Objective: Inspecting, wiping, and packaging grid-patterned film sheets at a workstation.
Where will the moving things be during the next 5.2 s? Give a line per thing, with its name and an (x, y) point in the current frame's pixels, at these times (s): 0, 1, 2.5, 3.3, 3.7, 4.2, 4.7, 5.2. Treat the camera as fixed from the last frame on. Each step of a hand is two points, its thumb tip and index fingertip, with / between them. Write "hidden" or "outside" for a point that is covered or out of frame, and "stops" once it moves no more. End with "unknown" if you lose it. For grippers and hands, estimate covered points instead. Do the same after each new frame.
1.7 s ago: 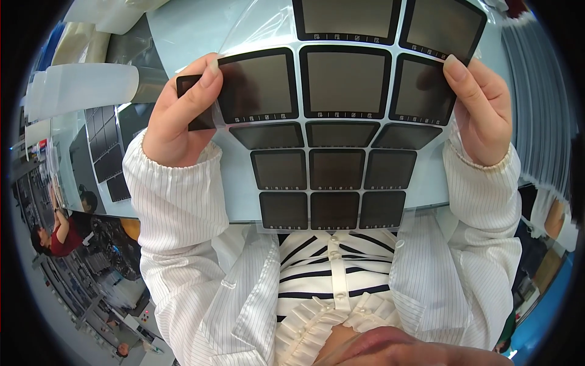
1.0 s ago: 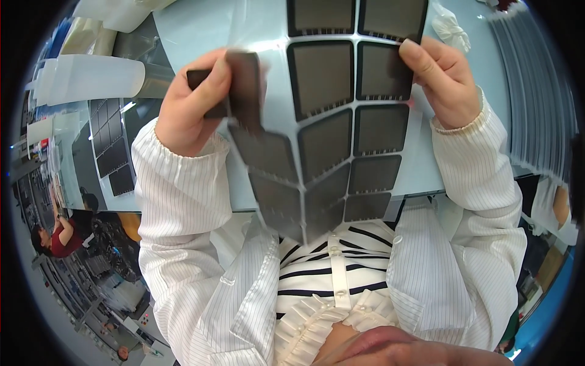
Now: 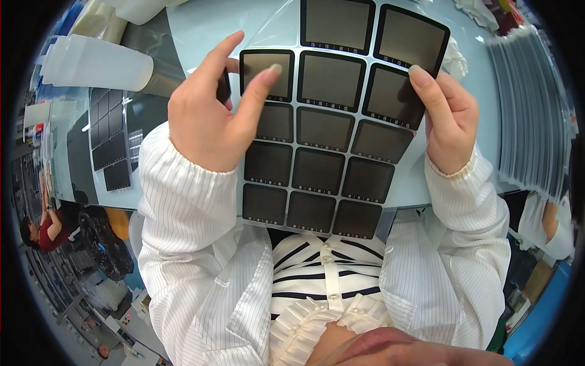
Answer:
clear sheet of black film panels: (324, 128) (309, 115) (313, 104) (354, 77) (401, 128) (340, 243) (345, 222) (367, 219)
bunch of black film pieces: (223, 86) (184, 67) (224, 78) (203, 111) (206, 140) (212, 187) (226, 248) (228, 212)
left hand: (272, 77)/(238, 42) (167, 37)/(196, 16) (259, 68)/(237, 73) (204, 67)/(232, 71) (245, 153)/(257, 157) (249, 266)/(283, 256) (188, 219)/(245, 224) (239, 267)/(256, 131)
right hand: (417, 76)/(405, 97) (427, 86)/(401, 87) (389, 100)/(384, 65) (438, 80)/(422, 33) (481, 168)/(475, 93) (416, 205)/(413, 129) (442, 194)/(473, 111) (454, 233)/(515, 156)

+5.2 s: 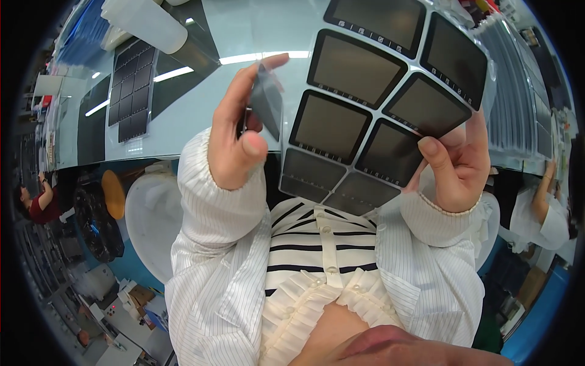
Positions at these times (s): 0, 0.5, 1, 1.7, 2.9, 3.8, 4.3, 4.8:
clear sheet of black film panels: (356, 114) (359, 109) (400, 87) (403, 91) (408, 117) (406, 99) (374, 109) (435, 95)
bunch of black film pieces: (254, 110) (253, 136) (179, 127) (254, 104) hidden hidden (273, 93) (219, 92)
left hand: (259, 136)/(279, 69) (260, 116)/(277, 114) (170, 104)/(195, 93) (244, 65)/(264, 57) (277, 90)/(305, 90) (341, 89)/(344, 77) (267, 83)/(336, 98) (206, 77)/(240, 69)
right hand: (431, 146)/(464, 80) (440, 143)/(459, 74) (471, 112)/(479, 63) (471, 104)/(479, 67) (501, 92)/(518, 73) (485, 105)/(511, 77) (456, 98)/(482, 69) (505, 101)/(518, 86)

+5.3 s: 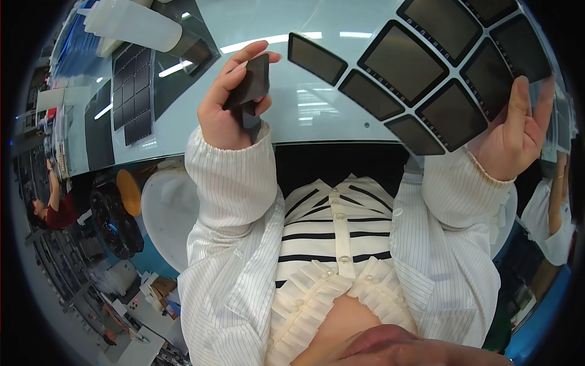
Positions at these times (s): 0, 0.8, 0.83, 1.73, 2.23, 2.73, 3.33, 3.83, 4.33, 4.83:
clear sheet of black film panels: (430, 73) (443, 67) (444, 67) (417, 47) (479, 52) (485, 68) (461, 88) (484, 104) (491, 107) (493, 110)
bunch of black film pieces: (248, 90) (257, 95) (259, 94) (270, 92) (185, 114) (149, 72) (194, 58) (200, 52) (187, 46) (187, 56)
left hand: (236, 69)/(261, 46) (253, 64)/(262, 35) (255, 63)/(268, 35) (251, 101)/(294, 65) (170, 91)/(198, 84) (141, 56)/(152, 46) (196, 37)/(184, 36) (214, 50)/(202, 33) (194, 40)/(192, 28) (192, 50)/(189, 36)
right hand: (520, 83)/(522, 75) (526, 81)/(542, 76) (527, 81)/(543, 77) (465, 66)/(488, 41) (518, 85)/(534, 67) (521, 98)/(540, 83) (521, 107)/(537, 93) (507, 124)/(528, 105) stops

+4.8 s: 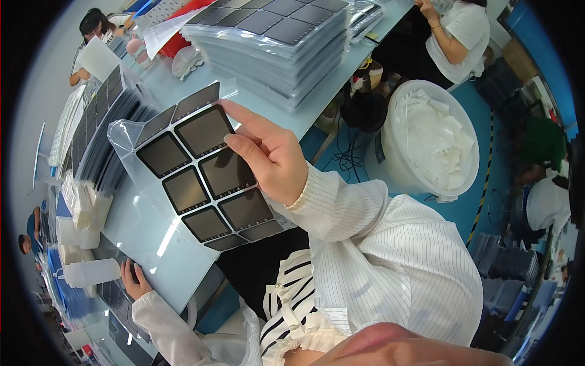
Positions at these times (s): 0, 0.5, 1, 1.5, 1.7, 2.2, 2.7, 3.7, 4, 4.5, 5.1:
clear sheet of black film panels: (197, 169) (194, 166) (193, 171) (196, 174) (197, 174) (198, 175) (203, 170) (217, 177) (237, 174) (247, 163) (224, 191)
bunch of black film pieces: (135, 272) (133, 275) (139, 283) (139, 282) (139, 279) hidden hidden (175, 359) (201, 354) hidden hidden
left hand: (135, 267)/(126, 259) (136, 272)/(129, 264) (140, 279)/(135, 273) (141, 275)/(137, 276) (141, 273)/(136, 271) (161, 290)/(141, 272) (190, 303)/(160, 291) outside/(169, 365) (193, 360)/(189, 353) (172, 345)/(169, 333) (160, 365)/(156, 360)
right hand: (230, 143)/(225, 102) (228, 143)/(222, 104) (229, 147)/(222, 107) (233, 150)/(225, 110) (234, 152)/(226, 113) (232, 152)/(224, 113) (239, 148)/(232, 111) (232, 146)/(228, 109) (246, 130)/(246, 93) (257, 116)/(250, 96) (235, 148)/(227, 116)

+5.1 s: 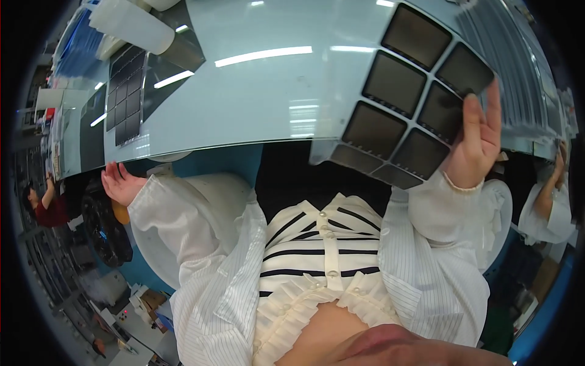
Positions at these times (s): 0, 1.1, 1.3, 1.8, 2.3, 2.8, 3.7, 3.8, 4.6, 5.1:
clear sheet of black film panels: (407, 101) (345, 112) (351, 114) (327, 132) (311, 106) (314, 110) (310, 125) (311, 125) (320, 120) (327, 116)
left hand: (107, 175)/(107, 164) (243, 174)/(240, 108) (245, 171)/(237, 99) (253, 158)/(252, 104) (254, 135)/(237, 95) (238, 150)/(228, 116) (229, 159)/(225, 123) (229, 159)/(225, 123) (182, 145)/(191, 126) (112, 119)/(98, 130)
right hand: (473, 103)/(486, 79) (446, 73)/(469, 28) (447, 70)/(466, 20) (387, 62)/(383, 16) (366, 43)/(368, 5) (365, 45)/(369, 14) (364, 52)/(373, 16) (364, 52)/(373, 16) (371, 63)/(372, 22) (376, 64)/(375, 21)

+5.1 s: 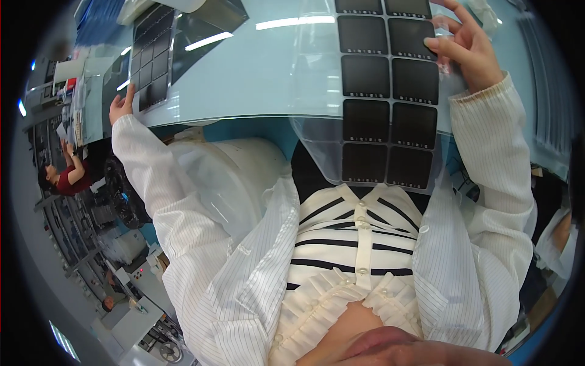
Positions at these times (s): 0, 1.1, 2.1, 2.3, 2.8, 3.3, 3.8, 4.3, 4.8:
clear sheet of black film panels: (375, 91) (381, 87) (467, 126) (385, 71) (314, 70) (304, 103) (298, 196) (287, 158) (146, 64)
clear sheet of black film panels: (153, 57) (158, 92) (372, 3) stops
single black film piece: hidden hidden hidden hidden hidden hidden (341, 209) (398, 151) (416, 56)
left hand: (135, 84)/(121, 95) (143, 124)/(146, 116) (298, 37)/outside (205, 154)/(344, 88) (229, 73)/(328, 51) (218, 142)/(303, 74) (264, 229)/(318, 209) (210, 161)/(261, 131) (110, 68)/(105, 53)
right hand: (435, 45)/outside (440, 51)/(441, 13) (531, 185)/(553, 113) (480, 82)/(479, 19) (406, 24)/outside (383, 103)/outside (351, 236)/(316, 171) (403, 252)/(381, 109) (414, 84)/(412, 29)

